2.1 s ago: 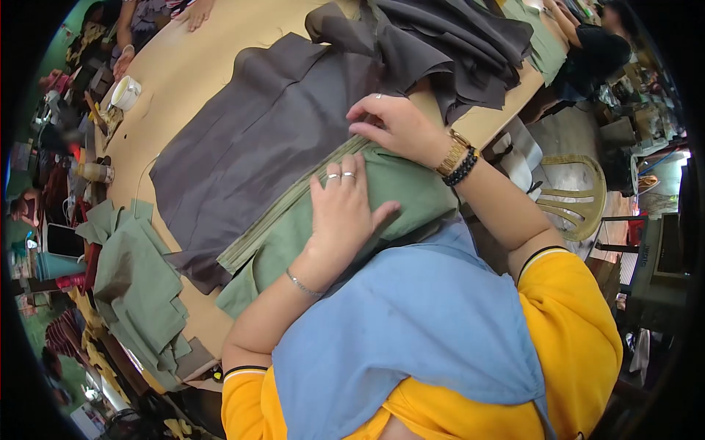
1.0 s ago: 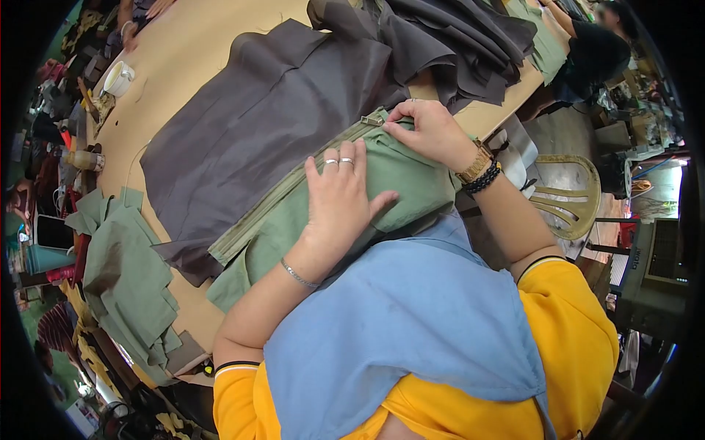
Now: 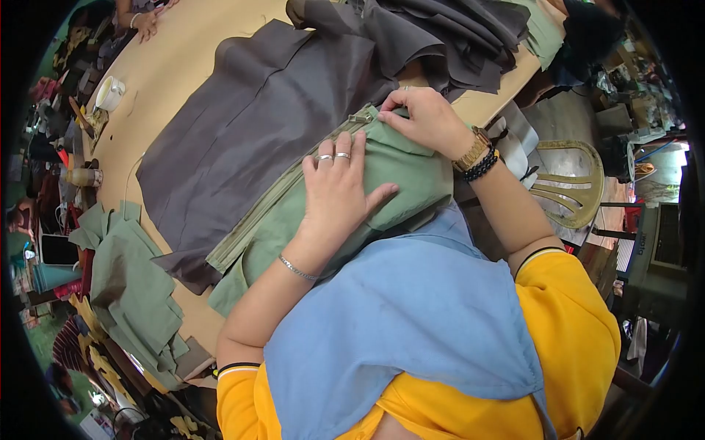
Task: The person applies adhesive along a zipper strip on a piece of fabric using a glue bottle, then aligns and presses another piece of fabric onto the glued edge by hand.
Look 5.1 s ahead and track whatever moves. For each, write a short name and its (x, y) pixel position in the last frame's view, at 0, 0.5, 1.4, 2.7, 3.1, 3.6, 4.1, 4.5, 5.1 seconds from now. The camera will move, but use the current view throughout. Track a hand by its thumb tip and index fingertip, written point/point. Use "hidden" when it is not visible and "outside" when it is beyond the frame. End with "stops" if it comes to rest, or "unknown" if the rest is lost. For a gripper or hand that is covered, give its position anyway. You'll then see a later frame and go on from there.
green zippered fabric panel with grey lining: (284, 189) (286, 191) (280, 193) (283, 183) (270, 197) (265, 201) (275, 191) stops
left hand: (395, 187)/(358, 134) (392, 192)/(363, 140) (276, 220)/(268, 211) (262, 225)/(255, 230) (239, 247)/(235, 250) (240, 245)/(235, 251) (230, 260)/(225, 262) (226, 258)/(224, 263) (228, 270)/(225, 270)
right hand: (383, 115)/(388, 108) (378, 114)/(379, 109) (317, 223)/(292, 193) (300, 248)/(271, 214) (296, 250)/(269, 216) (295, 249)/(267, 217) (283, 267)/(252, 236) (282, 267)/(251, 236) (276, 271)/(245, 239)

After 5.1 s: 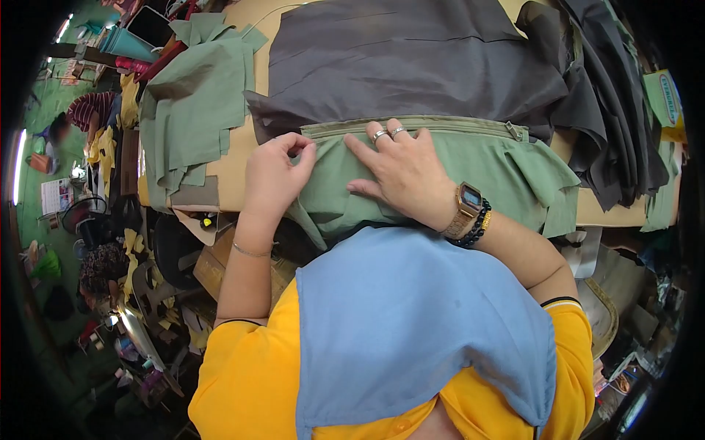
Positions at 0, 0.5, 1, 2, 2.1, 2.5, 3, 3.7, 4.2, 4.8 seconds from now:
green zippered fabric panel with grey lining: (412, 125) (413, 127) (434, 122) (388, 109) (381, 111) (392, 98) (435, 13) (420, 49) stops
plain green fabric panel: (198, 103) (198, 103) (198, 103) (198, 103) (198, 103) (198, 103) (198, 103) (198, 103) (198, 103) (135, 95)
left hand: (311, 148)/(307, 146) (305, 143)/(299, 143) (302, 141)/(286, 139) (449, 124)/(455, 107) (454, 134)/(461, 122) (430, 181)/(424, 173) outside (311, 102)/(306, 94) (225, 96)/(218, 87) (76, 92)/(93, 73)
right hand: (353, 184)/(352, 137) (354, 184)/(351, 138) (375, 182)/(380, 135) (458, 82)/(448, 64) (415, 85)/(389, 75) (408, 75)/(395, 70) unknown

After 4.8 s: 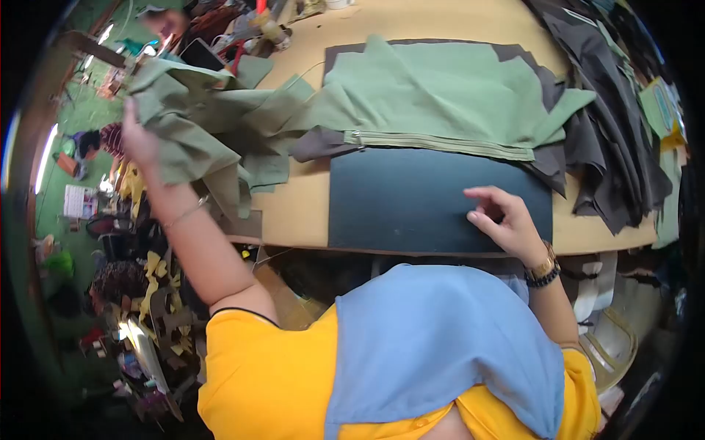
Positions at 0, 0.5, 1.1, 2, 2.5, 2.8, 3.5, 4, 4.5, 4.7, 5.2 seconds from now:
plain green fabric panel: (193, 121) (316, 120) (440, 191) (473, 223) (458, 227) (430, 194) (415, 243) (456, 231) (462, 246) (451, 249) (427, 225)
pile of green fabric pieces: (251, 148) (248, 188) (265, 128) (241, 134) stops
left hand: (134, 102)/(152, 89) (372, 130)/(373, 126) (218, 117)/(223, 94) (400, 202)/(400, 173) (419, 211)/(411, 184) (299, 166)/(309, 152) (268, 181)/(253, 173) (391, 187)/(388, 181) (438, 233)/(433, 228) (406, 232)/(397, 226) (323, 167)/(320, 158)
right hand: (470, 217)/(465, 195) (405, 207)/(403, 163) (513, 185)/(497, 175) (382, 272)/(390, 256) (466, 227)/(467, 213) (505, 206)/(510, 194) (509, 272)/(514, 247) (544, 212)/(556, 202) (486, 225)/(488, 211) (495, 238)/(496, 230) (495, 187)/(501, 185)

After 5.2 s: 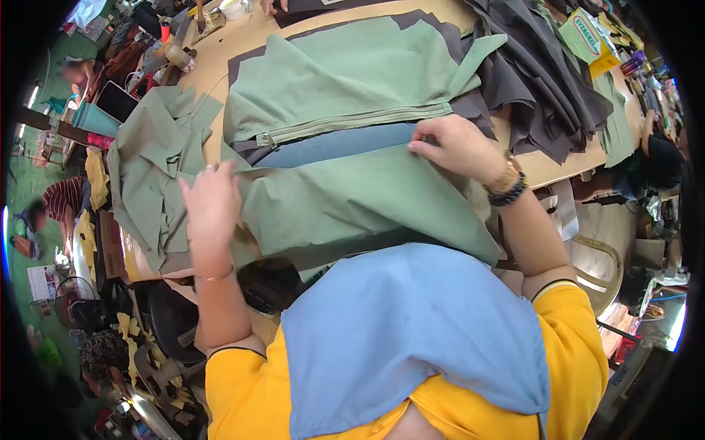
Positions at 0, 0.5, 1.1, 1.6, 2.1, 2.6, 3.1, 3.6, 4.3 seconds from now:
plain green fabric panel: (352, 202) (370, 198) (360, 183) (373, 210) (371, 204) (370, 203) (370, 202) (401, 201) (405, 192)
left hand: (241, 176)/(237, 168) (351, 168)/(340, 158) (336, 128)/(331, 122) (349, 171)/(346, 161) (350, 170)/(342, 167) (349, 168)/(339, 168) (350, 171)/(343, 163) (391, 209)/(380, 164) (404, 209)/(391, 161)
right hand: (416, 148)/(422, 145) (392, 157)/(397, 144) (371, 123)/(377, 118) (394, 164)/(390, 150) (393, 163)/(397, 157) (391, 161)/(399, 157) (390, 162)/(398, 157) (418, 156)/(424, 152) (423, 152)/(428, 149)

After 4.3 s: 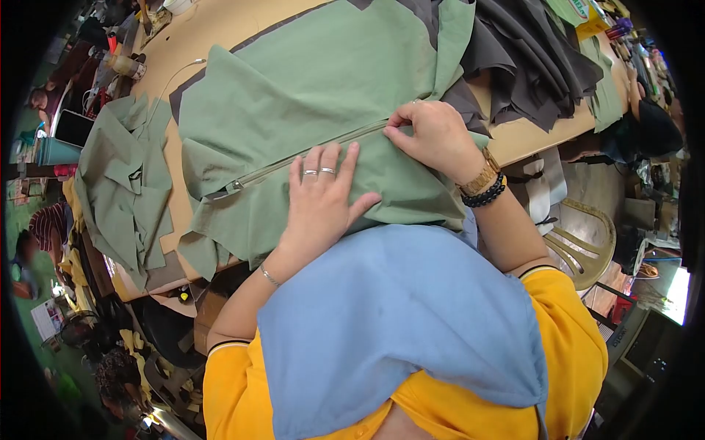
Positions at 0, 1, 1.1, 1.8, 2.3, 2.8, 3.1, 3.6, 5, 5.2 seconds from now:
plain green fabric panel: (374, 178) (293, 203) (294, 203) (296, 197) (305, 192) (312, 189) (310, 188) (314, 180) (318, 205) (316, 206)
left hand: (376, 197)/(355, 146) (398, 192)/(381, 138) (398, 193)/(381, 139) (401, 187)/(385, 133) (416, 184)/(400, 129) (422, 183)/(407, 126) (424, 181)/(408, 124) (423, 181)/(408, 125) (294, 176)/(289, 172) (289, 169)/(283, 167)
right hand: (391, 131)/(397, 126) (406, 136)/(413, 130) (396, 140)/(403, 134) (419, 123)/(426, 120) (416, 124)/(425, 123) (442, 120)/(447, 116) (438, 115)/(443, 112) (436, 112)/(440, 107) (335, 189)/(323, 161) (335, 188)/(323, 161)

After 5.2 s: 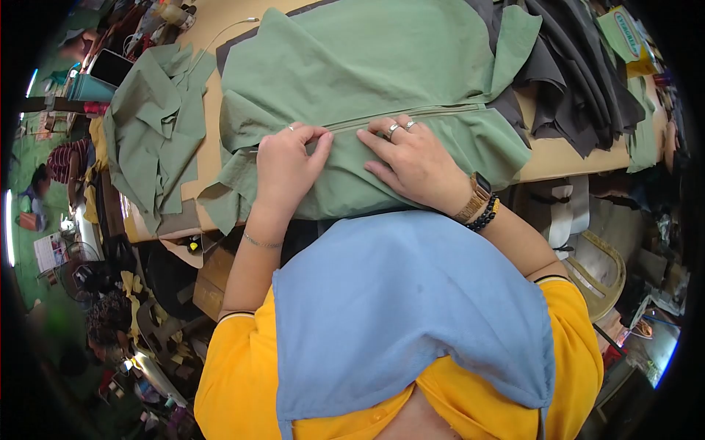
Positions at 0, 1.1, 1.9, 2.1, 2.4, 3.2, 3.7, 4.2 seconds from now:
plain green fabric panel: (348, 178) (329, 179) (327, 178) (310, 185) (307, 182) stops
left hand: (328, 137)/(322, 134) (301, 143)/(294, 144) (303, 140)/(291, 142) (302, 142)/(293, 141) (283, 149)/(276, 150) (282, 144)/(276, 146) (276, 151)/(268, 150) (265, 150)/(261, 151)
right hand: (370, 165)/(364, 135) (353, 177)/(343, 136) (353, 177)/(342, 136) (328, 184)/(315, 142) (327, 184)/(315, 142) (318, 186)/(303, 142) stops

